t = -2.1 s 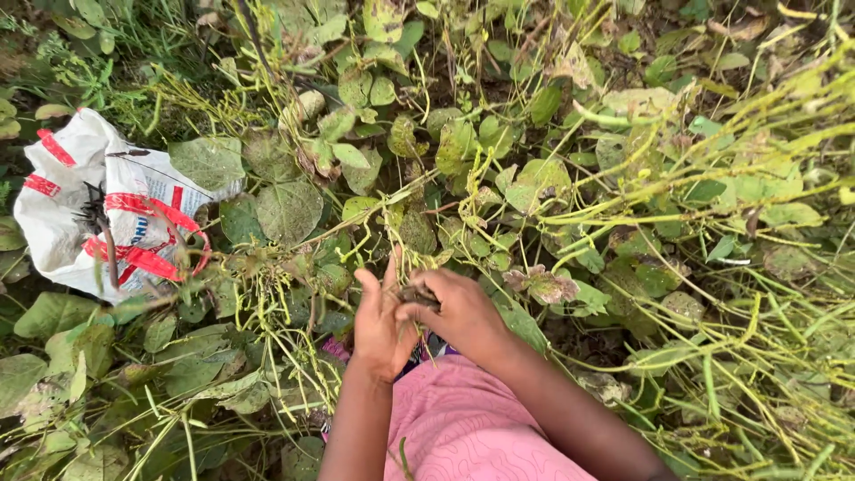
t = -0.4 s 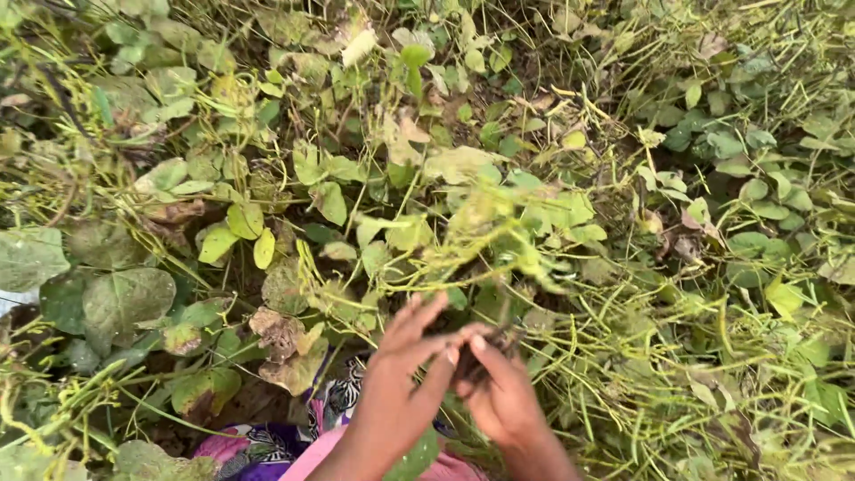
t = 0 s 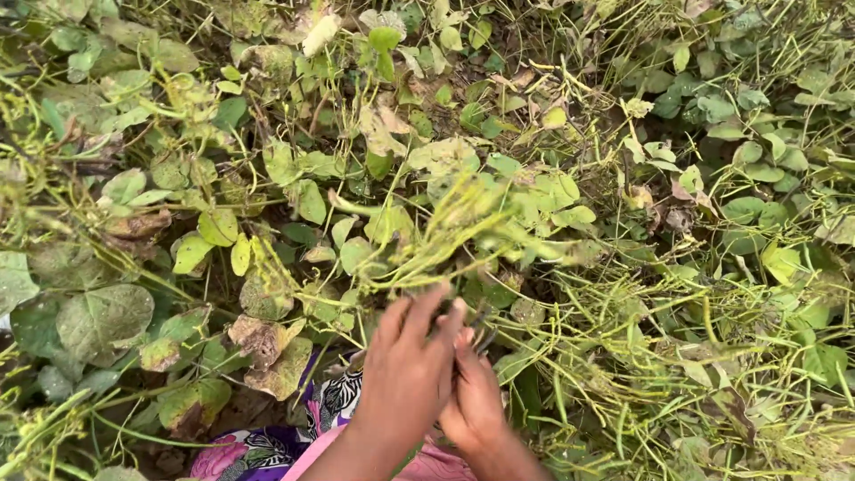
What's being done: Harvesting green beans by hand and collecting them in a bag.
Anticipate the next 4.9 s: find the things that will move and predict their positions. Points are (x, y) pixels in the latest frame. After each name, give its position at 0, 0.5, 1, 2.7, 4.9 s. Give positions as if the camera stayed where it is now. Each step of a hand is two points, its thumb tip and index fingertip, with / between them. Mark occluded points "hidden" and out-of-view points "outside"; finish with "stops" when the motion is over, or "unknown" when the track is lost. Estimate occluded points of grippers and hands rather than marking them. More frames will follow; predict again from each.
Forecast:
bunch of dark bean pods: (468, 337) (420, 258) (453, 303) hidden hidden
left hand: (456, 342)/(458, 306) (400, 243)/(407, 201) (398, 272)/(396, 261) outside unknown
right hand: (463, 336)/(440, 323) (409, 269)/(409, 262) (429, 309)/(429, 320) outside (288, 237)/(276, 233)

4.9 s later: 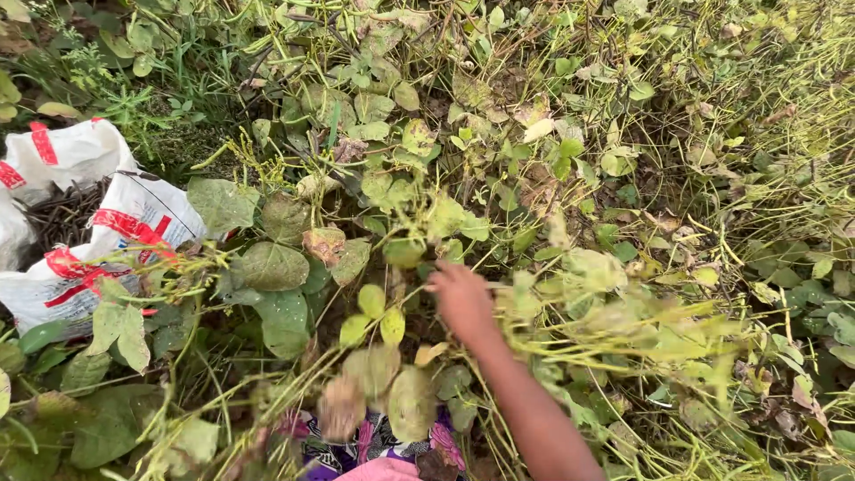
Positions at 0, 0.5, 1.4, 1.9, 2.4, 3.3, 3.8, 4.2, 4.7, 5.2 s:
bunch of dark bean pods: hidden hidden hidden hidden hidden hidden (570, 386) (530, 353) (494, 322) (546, 293)
right hand: (445, 293)/(434, 287) (517, 321)/(510, 316) (537, 303)/(530, 296) (476, 327)/(478, 314) (478, 351)/(469, 344) (526, 326)/(523, 320) (531, 368)/(524, 376) (473, 275)/(485, 251) (482, 319)/(493, 327) (524, 285)/(518, 292)

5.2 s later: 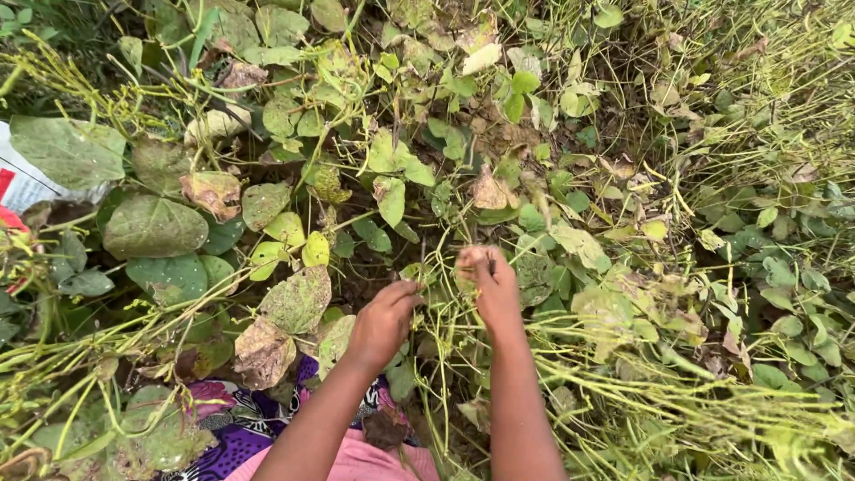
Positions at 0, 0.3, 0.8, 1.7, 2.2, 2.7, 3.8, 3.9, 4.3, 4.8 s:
bunch of dark bean pods: (490, 265) (458, 271) hidden hidden (481, 303) (534, 289) (533, 297) (533, 291) (528, 267) (522, 241)
left hand: (404, 305)/(419, 297) (402, 306)/(416, 296) (403, 310)/(412, 300) (451, 317)/(469, 290) (438, 308)/(452, 284) (434, 315)/(448, 292) (458, 329)/(474, 281) (469, 328)/(486, 290) (458, 314)/(462, 307) (435, 326)/(444, 312)
right hand: (468, 255)/(461, 263) (442, 261)/(443, 277) (484, 249)/(478, 229) (483, 318)/(480, 333) (466, 296)/(463, 308) (537, 276)/(535, 268) (529, 281)/(531, 269) (539, 273)/(531, 270) (490, 253)/(497, 249) (488, 254)/(490, 257)

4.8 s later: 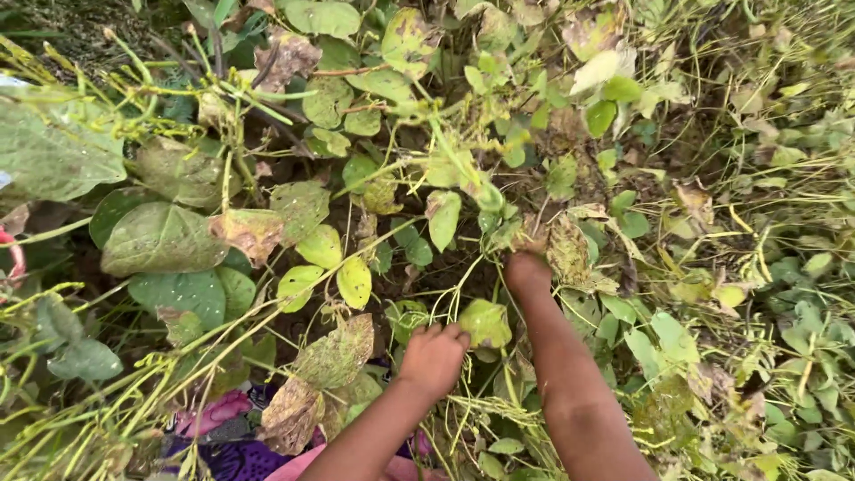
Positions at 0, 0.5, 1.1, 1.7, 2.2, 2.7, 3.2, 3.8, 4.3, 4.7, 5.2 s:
bunch of dark bean pods: (572, 286) (569, 251) (441, 326) (403, 323) (488, 154) (452, 160) (480, 163) (520, 167) (530, 80) (491, 95) (474, 111)
left hand: (445, 359)/(458, 343) (435, 364)/(466, 334) (329, 282)/(309, 279) (361, 325)/(377, 320) (334, 245)/(268, 195) (358, 171)/(305, 95) (326, 171)/(305, 130) (378, 288)/(383, 230) (398, 264)/(396, 275) (437, 32)/outside (417, 78)/(423, 69)
right hand: (515, 265)/(516, 268) (557, 255)/(556, 251) (433, 306)/(413, 296) (380, 336)/(370, 316) (472, 133)/(459, 156) (434, 142)/(431, 147) (416, 141)/(437, 138) (533, 137)/(518, 117) (511, 90)/(522, 75) (469, 100)/(468, 90) (479, 36)/(485, 24)

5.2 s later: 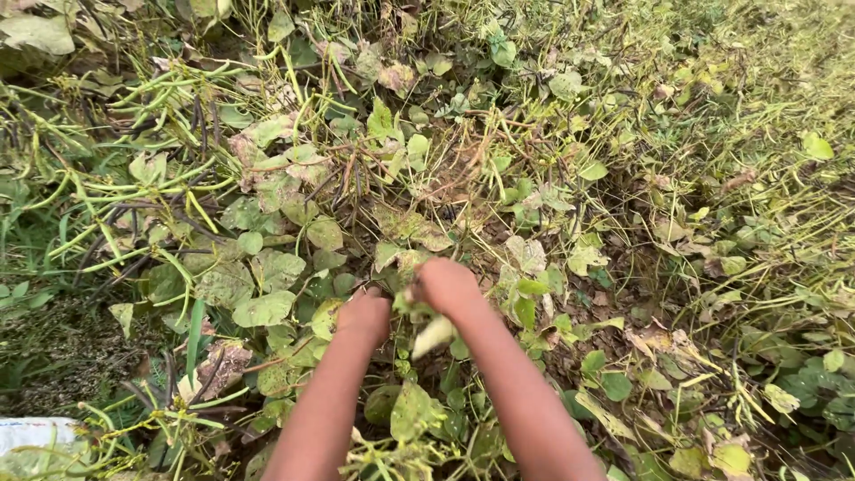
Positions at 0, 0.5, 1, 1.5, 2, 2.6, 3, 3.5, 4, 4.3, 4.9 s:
bunch of dark bean pods: (429, 337) (421, 349) (453, 451) outside outside outside (293, 389) (327, 339) (348, 308) (346, 333) (344, 384)
left hand: (376, 327)/(381, 315) (370, 346)/(372, 342) (349, 455)/(353, 456) outside outside (162, 429)/(108, 414) (202, 411)/(138, 398) (194, 413)/(194, 408) (182, 425)/(174, 420) (278, 436)/(271, 411) (301, 433)/(304, 434)
right hand: (414, 289)/(417, 277) (413, 357)/(428, 357) (460, 417)/(454, 424) outside outside outside (235, 402)/(274, 400) (243, 349)/(244, 344) (328, 319)/(334, 307) (311, 373)/(312, 332) (323, 396)/(328, 390)

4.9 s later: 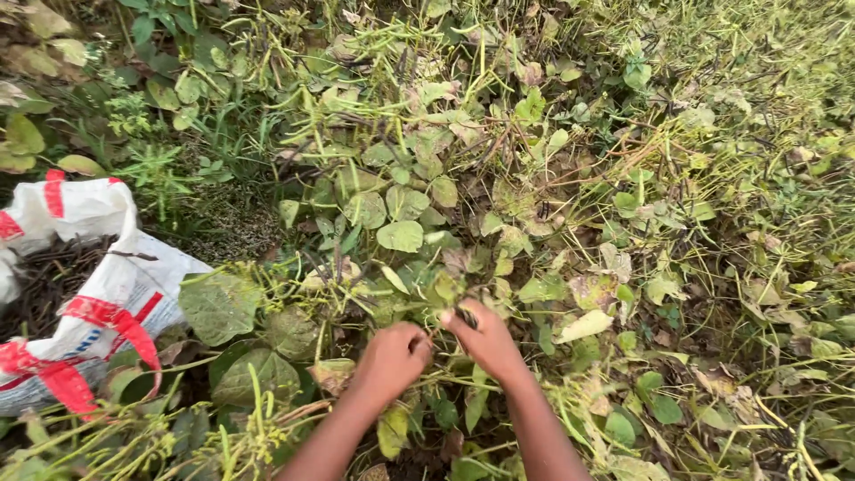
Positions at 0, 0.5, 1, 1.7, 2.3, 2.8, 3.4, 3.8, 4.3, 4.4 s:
bunch of dark bean pods: (466, 317) (411, 371) (60, 176) hidden hidden hidden hidden hidden hidden hidden
small bunch of dark bean pods: hidden hidden hidden hidden (382, 414) outside outside outside hidden hidden
left hand: (423, 343)/(422, 347) (362, 410)/(376, 409) (215, 373)/(153, 351) (224, 390)/(197, 363) outside/(332, 439) outside/(376, 464) outside outside outside outside
right hand: (449, 319)/(449, 319) (398, 368)/(385, 362) (6, 178)/(31, 166) (345, 252)/(369, 256) (360, 425)/(368, 406) outside outside outside outside outside

